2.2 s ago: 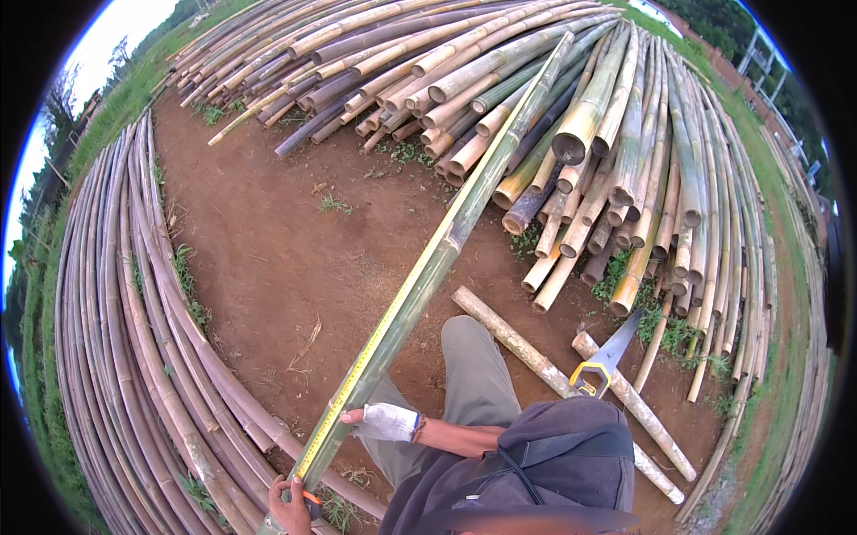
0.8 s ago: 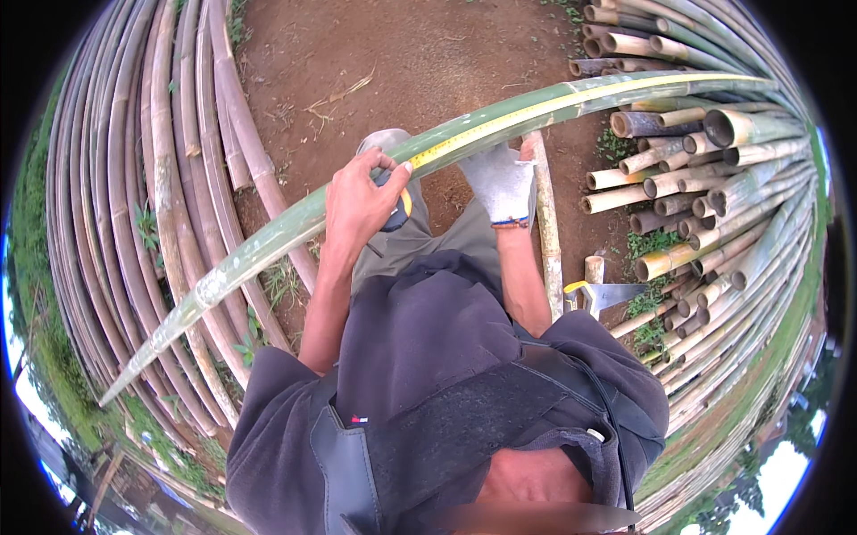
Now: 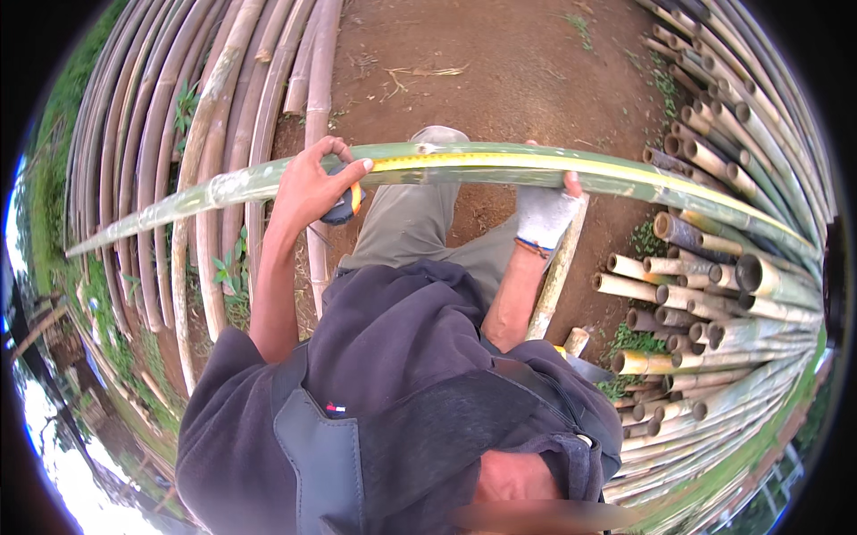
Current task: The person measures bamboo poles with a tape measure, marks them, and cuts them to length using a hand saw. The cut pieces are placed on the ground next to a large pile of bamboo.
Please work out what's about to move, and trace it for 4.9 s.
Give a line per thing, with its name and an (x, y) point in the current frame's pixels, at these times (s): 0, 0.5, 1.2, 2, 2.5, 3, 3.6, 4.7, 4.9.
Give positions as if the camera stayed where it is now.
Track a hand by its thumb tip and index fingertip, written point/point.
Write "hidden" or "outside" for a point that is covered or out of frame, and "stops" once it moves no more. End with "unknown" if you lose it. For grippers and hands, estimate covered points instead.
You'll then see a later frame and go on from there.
long green bamboo pole: (435, 163) (428, 175) (426, 183) (430, 179) (401, 179) (392, 185) (379, 187) (353, 186) (350, 187)
black and orange tape measure: (343, 203) (356, 208) (367, 216) (351, 217) (319, 214) (310, 223) (317, 218) (291, 212) (290, 213)
left hand: (368, 166)/(344, 166) (381, 175)/(358, 171) (388, 183)/(362, 181) (375, 179)/(350, 179) (337, 178)/(318, 181) (336, 179)/(319, 183) (332, 184)/(314, 187) (302, 184)/(287, 187) (304, 186)/(289, 189)
right hand: (572, 173)/(560, 150) (686, 209)/(674, 185) (587, 191)/(569, 170) (681, 211)/(668, 189) (688, 214)/(665, 182) (514, 173)/(523, 157) (477, 187)/(481, 170) (455, 201)/(457, 184) (461, 208)/(463, 195)

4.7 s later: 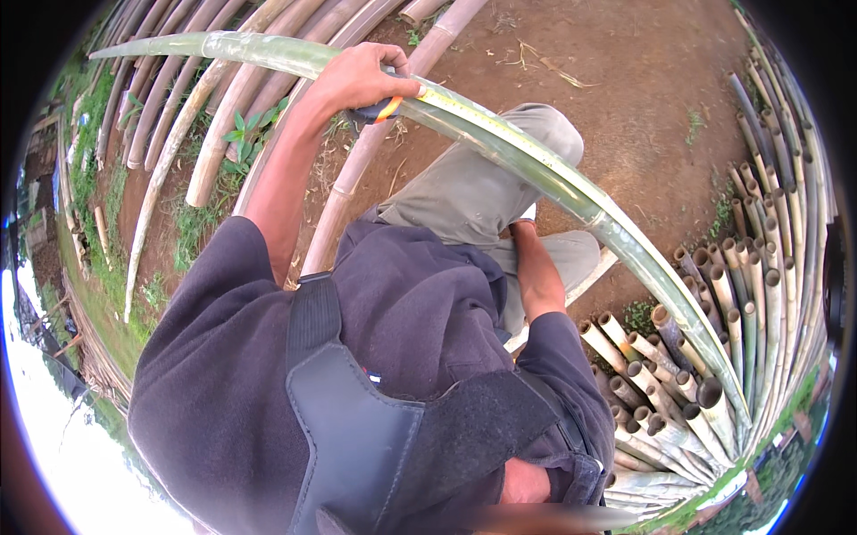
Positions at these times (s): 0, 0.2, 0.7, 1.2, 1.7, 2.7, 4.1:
long green bamboo pole: (462, 123) (460, 122) (451, 119) (440, 115) (436, 113) (563, 187) (612, 225)
black and orange tape measure: (379, 108) (379, 108) (383, 117) (382, 118) (383, 120) (361, 106) (478, 188)
left hand: (413, 88)/(390, 81) (416, 92)/(392, 84) (418, 97)/(399, 88) (422, 96)/(398, 89) (424, 99)/(398, 90) (391, 100)/(379, 91) (506, 180)/(499, 164)
right hand: (501, 187)/(510, 173) (504, 197)/(510, 186) (515, 160)/(507, 127) (471, 118)/(457, 99) (456, 124)/(459, 103) (631, 254)/(625, 244) (708, 362)/(707, 356)

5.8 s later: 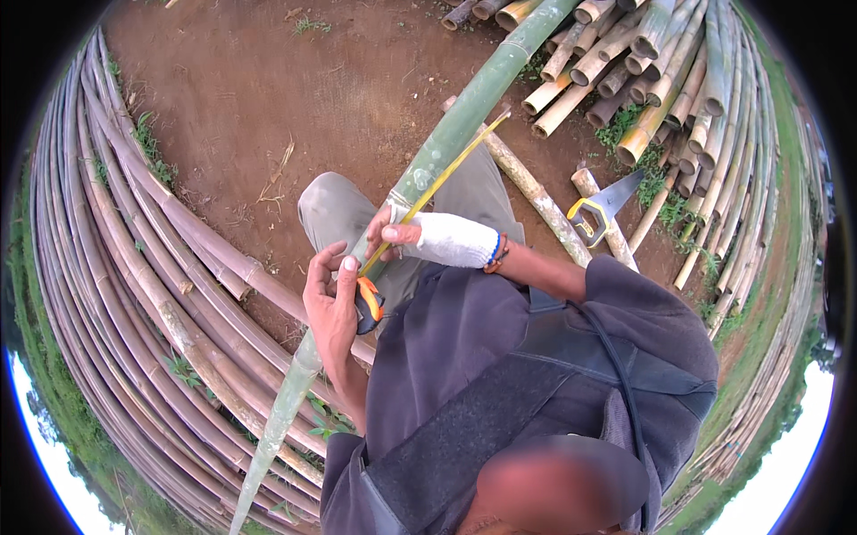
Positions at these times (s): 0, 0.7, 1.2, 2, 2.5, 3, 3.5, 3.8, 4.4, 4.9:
long green bamboo pole: (408, 194) (352, 275) (389, 233) (403, 147) (390, 152) (384, 157) (396, 151) (408, 150) (402, 150) (393, 157)
black and orange tape measure: (366, 304) (518, 142) hidden hidden hidden hidden hidden (471, 222) stops
hand saw with yellow and black handle: (605, 207) (605, 207) (605, 207) (605, 207) (619, 198) (614, 210) (621, 210) (683, 261) (510, 138) (549, 201)
left hand: (349, 257)/(341, 246) (353, 319)/(303, 296) (324, 369)/(299, 343) (380, 227)/(357, 185) (381, 219)/(348, 185) (381, 218)/(349, 187) (384, 218)/(351, 183) (390, 218)/(361, 183) (387, 213)/(359, 181) (387, 210)/(349, 181)
right hand: (387, 224)/(374, 228) (510, 152)/(500, 141) (492, 168)/(499, 155) (512, 22)/(502, 25) (579, 189)/(580, 195) (610, 223)/(622, 230) (631, 244)/(625, 236) (704, 300)/(705, 292) (609, 230)/(610, 191) (561, 254)/(558, 221)

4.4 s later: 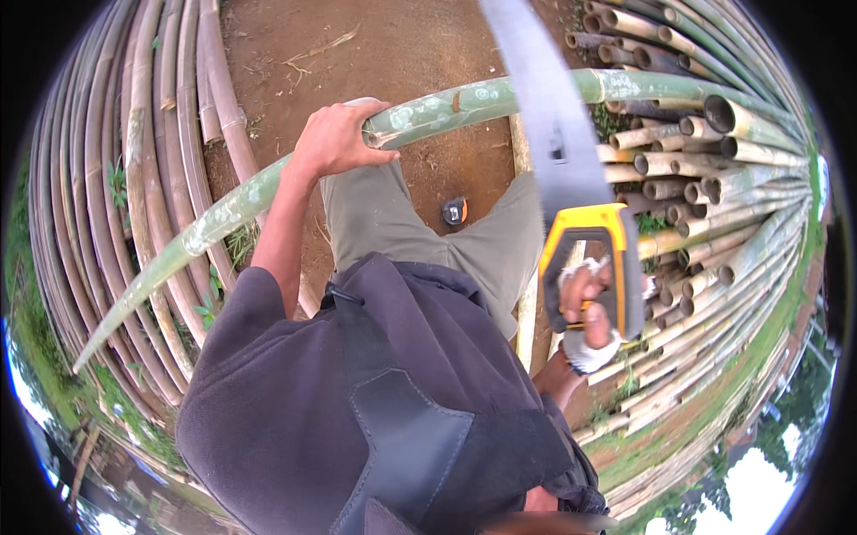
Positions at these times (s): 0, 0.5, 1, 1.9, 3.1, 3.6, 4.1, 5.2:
long green bamboo pole: (453, 107) (439, 107) (437, 95) (454, 99) (458, 93) (451, 89) (449, 93) (442, 90)
hand saw with yellow and black handle: (569, 174) (584, 276) (574, 271) (526, 290) (537, 291) (524, 292) (517, 297) (523, 318)
left hand: (395, 151)/(392, 104) (397, 148)/(383, 98) (388, 141)/(371, 94) (457, 122)/(442, 83) (443, 120)/(443, 78) (425, 121)/(411, 90) stops
right hand: (588, 316)/(613, 285) (525, 301)/(545, 273) (508, 309)/(530, 278) (494, 318)/(515, 292) (492, 258)/(512, 219) (505, 322)/(521, 291) (502, 332)/(526, 303) (503, 285)/(525, 256)

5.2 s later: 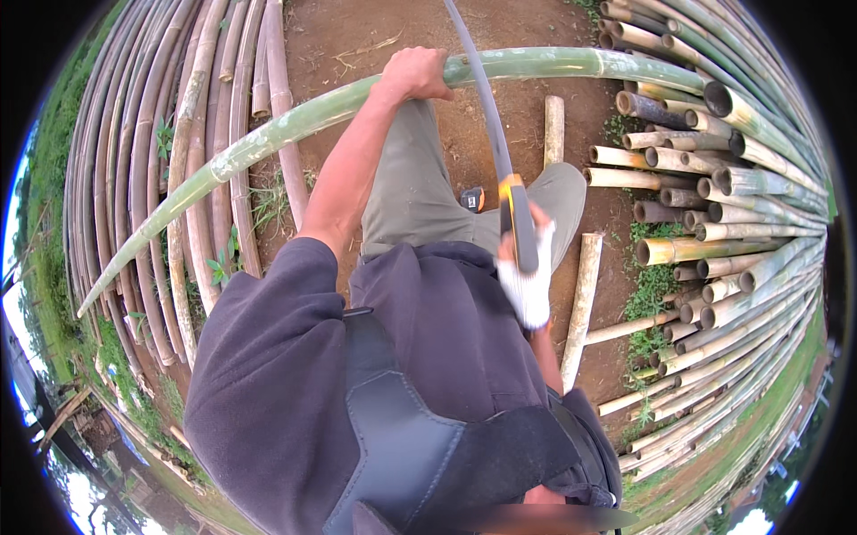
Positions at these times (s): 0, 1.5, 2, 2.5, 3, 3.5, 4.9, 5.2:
hand saw with yellow and black handle: (502, 158) (503, 100) (528, 181) (515, 218) (492, 112) (487, 68) (511, 218) (491, 65)
left hand: (445, 95)/(439, 66) (466, 95)/(453, 72) (460, 96)/(451, 71) (450, 95)/(441, 66) (450, 89)/(444, 57) (452, 87)/(449, 54) (446, 95)/(441, 63) (452, 86)/(448, 55)
right hand: (507, 231)/(529, 199) (533, 189)/(547, 167) (540, 232)/(555, 207) (517, 296)/(538, 262) (497, 196)/(520, 157) (489, 154)/(515, 116) (511, 298)/(531, 268) (494, 141)/(516, 105)

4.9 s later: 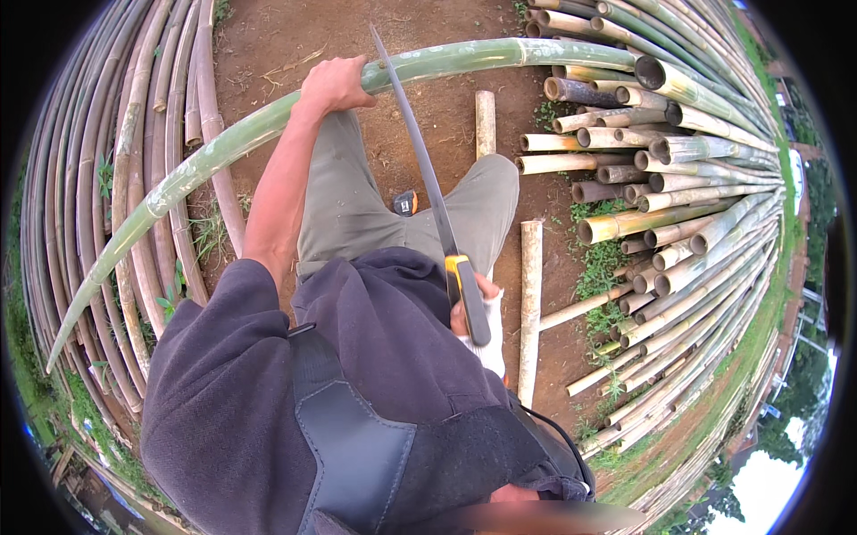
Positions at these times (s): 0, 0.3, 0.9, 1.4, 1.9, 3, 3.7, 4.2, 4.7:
hand saw with yellow and black handle: (441, 217) (406, 66) (404, 63) (414, 137) (441, 220) (420, 182) (438, 219) (425, 166) (403, 84)
right hand: (451, 296)/(467, 263) (415, 142)/(434, 103) (415, 138)/(430, 102) (433, 207)/(447, 169) (448, 286)/(465, 254) (435, 269)/(443, 232) (450, 297)/(463, 262) (435, 247)/(451, 209) (414, 164)/(433, 128)

